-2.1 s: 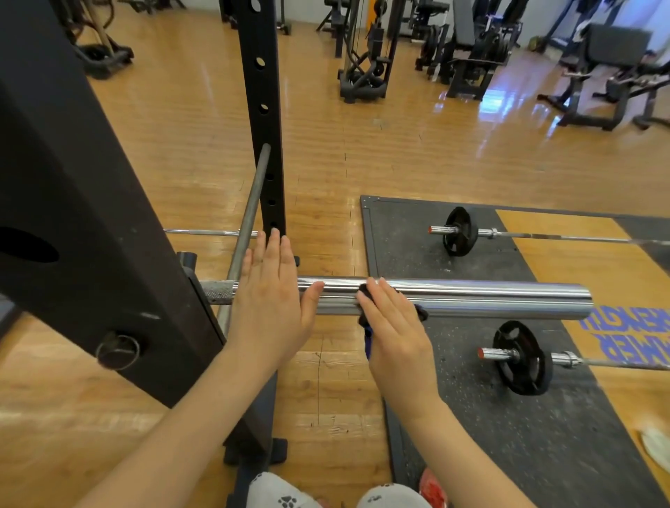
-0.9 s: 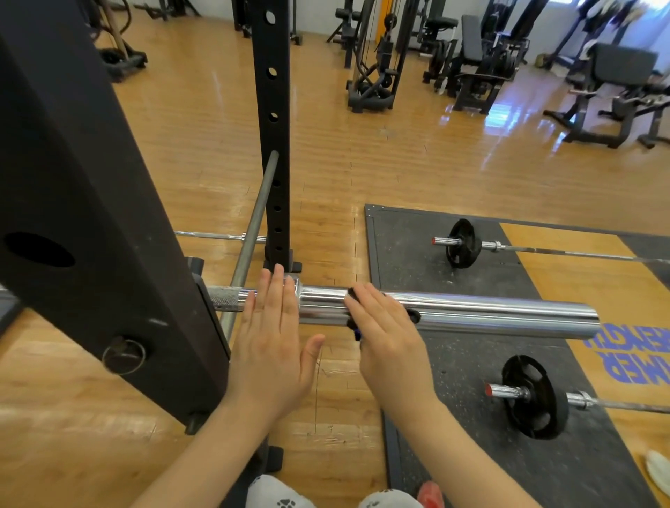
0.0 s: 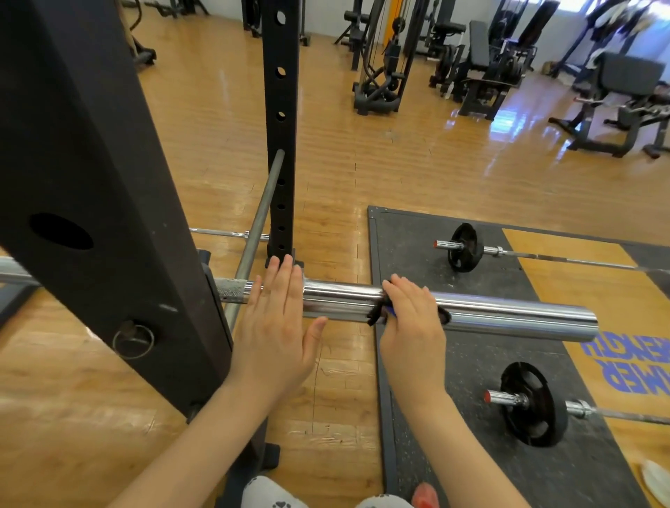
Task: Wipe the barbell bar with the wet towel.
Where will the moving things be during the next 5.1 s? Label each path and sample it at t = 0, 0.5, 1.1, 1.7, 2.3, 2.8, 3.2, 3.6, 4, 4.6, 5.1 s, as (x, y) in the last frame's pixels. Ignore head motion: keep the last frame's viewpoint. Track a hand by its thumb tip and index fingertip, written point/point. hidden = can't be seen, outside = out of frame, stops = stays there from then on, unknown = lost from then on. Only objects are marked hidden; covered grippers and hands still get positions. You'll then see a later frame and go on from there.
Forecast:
blue towel with black trim: (396, 311) (397, 316) (388, 318) (361, 318) (336, 296) (341, 306) (343, 308) (341, 311) (336, 311) (410, 322) (341, 306)
left hand: (323, 303)/(292, 269) (325, 296)/(294, 264) (324, 299)/(293, 262) (324, 298)/(294, 265) (315, 300)/(296, 263) (314, 306)/(292, 266) (293, 314)/(256, 279) (292, 316)/(258, 278) (290, 313)/(259, 282) (325, 300)/(293, 256) (321, 298)/(289, 254)
right hand: (387, 312)/(384, 284) (395, 315)/(389, 288) (392, 298)/(385, 271) (337, 320)/(350, 284) (322, 307)/(323, 283) (333, 311)/(331, 283) (336, 309)/(333, 283) (333, 310)/(332, 284) (334, 313)/(331, 286) (406, 312)/(408, 288) (334, 315)/(331, 286)

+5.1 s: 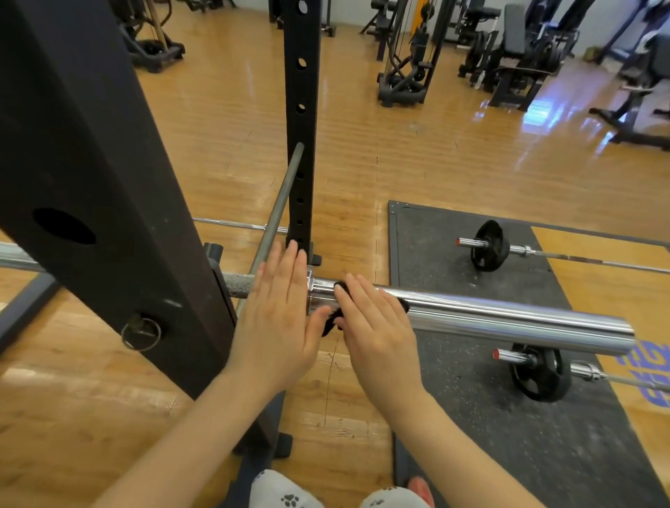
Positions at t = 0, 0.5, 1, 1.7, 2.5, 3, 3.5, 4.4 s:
blue towel with black trim: (351, 306) (349, 303) (364, 315) (360, 310) (379, 316) (330, 317) (329, 316) (372, 312)
left hand: (329, 298)/(299, 251) (330, 305)/(306, 246) (315, 307)/(299, 270) (314, 311)/(298, 270) (313, 311)/(298, 271) (319, 286)/(307, 236) (301, 314)/(288, 272) (332, 293)/(311, 246)
right hand: (343, 315)/(341, 285) (335, 314)/(339, 281) (356, 317)/(355, 289) (349, 311)/(347, 283) (375, 317)/(372, 289) (326, 313)/(320, 285) (329, 317)/(322, 285) (359, 304)/(365, 282)

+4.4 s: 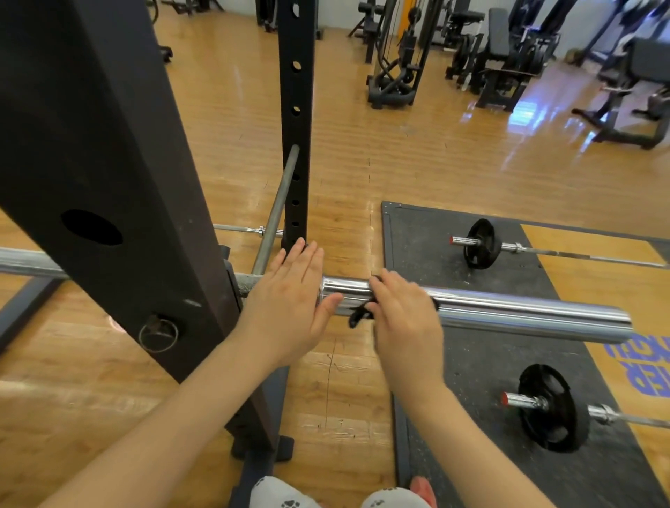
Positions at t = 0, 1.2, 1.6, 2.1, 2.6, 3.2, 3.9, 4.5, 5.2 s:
blue towel with black trim: (381, 308) (357, 308) (372, 311) (348, 303) (341, 316) (323, 320) (321, 319) (377, 326) (326, 319)
left hand: (344, 290)/(319, 245) (328, 302)/(309, 260) (338, 301)/(314, 258) (323, 315)/(297, 278) (317, 307)/(296, 264) (308, 333)/(272, 280) (305, 328)/(275, 276) (331, 302)/(310, 259) (310, 334)/(279, 272)
right hand: (368, 300)/(372, 278) (356, 314)/(353, 286) (364, 299)/(365, 277) (340, 304)/(341, 277) (330, 292)/(327, 275) (311, 300)/(298, 273) (317, 308)/(299, 275) (374, 297)/(359, 269) (325, 315)/(304, 280)

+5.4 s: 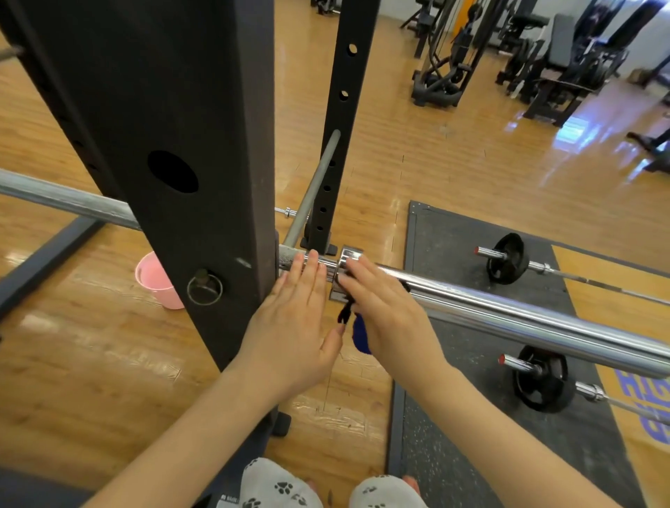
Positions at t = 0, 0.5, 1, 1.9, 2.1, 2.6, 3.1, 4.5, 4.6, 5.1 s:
blue towel with black trim: (362, 316) (381, 301) (372, 297) (441, 305) (372, 255) (380, 280) (372, 301) (100, 326) (86, 295) (19, 223)
left hand: (346, 315)/(321, 249) (358, 310)/(339, 259) (339, 311)/(323, 263) (334, 324)/(300, 276) (336, 319)/(298, 278) (335, 313)/(297, 277) (323, 340)/(297, 294) (27, 345)/(59, 308) (11, 318)/(41, 289) outside
right hand: (362, 309)/(345, 270) (377, 269)/(379, 241) (371, 287)/(373, 253) (444, 282)/(420, 254) (360, 237)/(335, 220) (382, 289)/(363, 256) (380, 330)/(364, 286) (113, 356)/(106, 305) (103, 326)/(90, 274) (34, 257)/(16, 202)

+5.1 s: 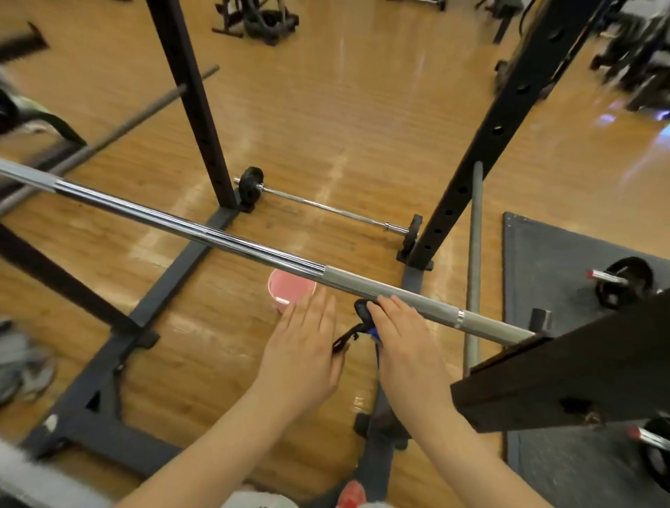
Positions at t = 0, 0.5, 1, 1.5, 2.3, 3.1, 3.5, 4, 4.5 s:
blue towel with black trim: (370, 323) (279, 274) (282, 269) (278, 266) (299, 276) (288, 268) (287, 269) (299, 275) (298, 274)
left hand: (340, 343)/(320, 309) (212, 285)/(220, 254) (150, 252)/(153, 216) (79, 197)/(74, 172) (92, 202)/(93, 184) (89, 201)/(73, 199) (74, 175)/(74, 196) (96, 173)/(85, 195) (74, 188)/(86, 184)
right hand: (381, 351)/(373, 307) (284, 302)/(282, 260) (286, 294)/(283, 257) (284, 282)/(284, 251) (298, 296)/(303, 261) (288, 287)/(291, 254) (288, 288)/(291, 255) (301, 293)/(303, 257) (297, 292)/(304, 258)

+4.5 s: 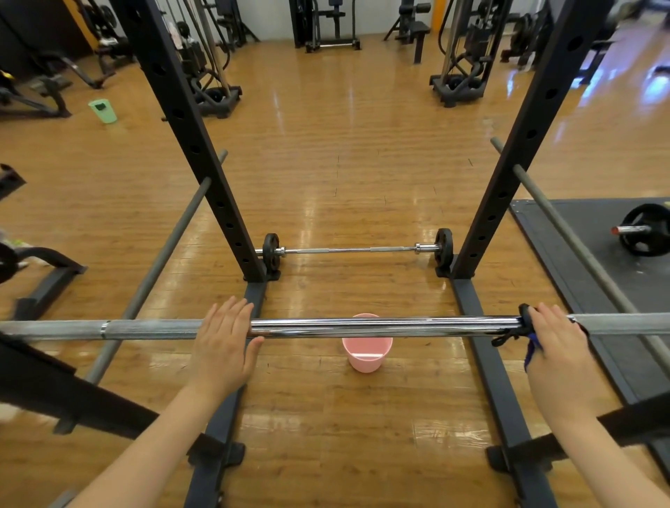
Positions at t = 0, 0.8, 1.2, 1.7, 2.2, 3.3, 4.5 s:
blue towel with black trim: (532, 332) (538, 332) (532, 337) (512, 335) (538, 342) (534, 330) (492, 334)
left hand: (260, 323)/(244, 314) (261, 317)/(245, 312) (264, 321)/(245, 314) (269, 323)/(244, 314) (269, 332)/(244, 314) (271, 330)/(245, 315) (280, 319)/(245, 332)
right hand: (539, 351)/(535, 313) (549, 362)/(542, 317) (545, 362)/(537, 318) (523, 360)/(518, 313) (545, 364)/(540, 319) (539, 360)/(538, 311) (502, 360)/(492, 315)

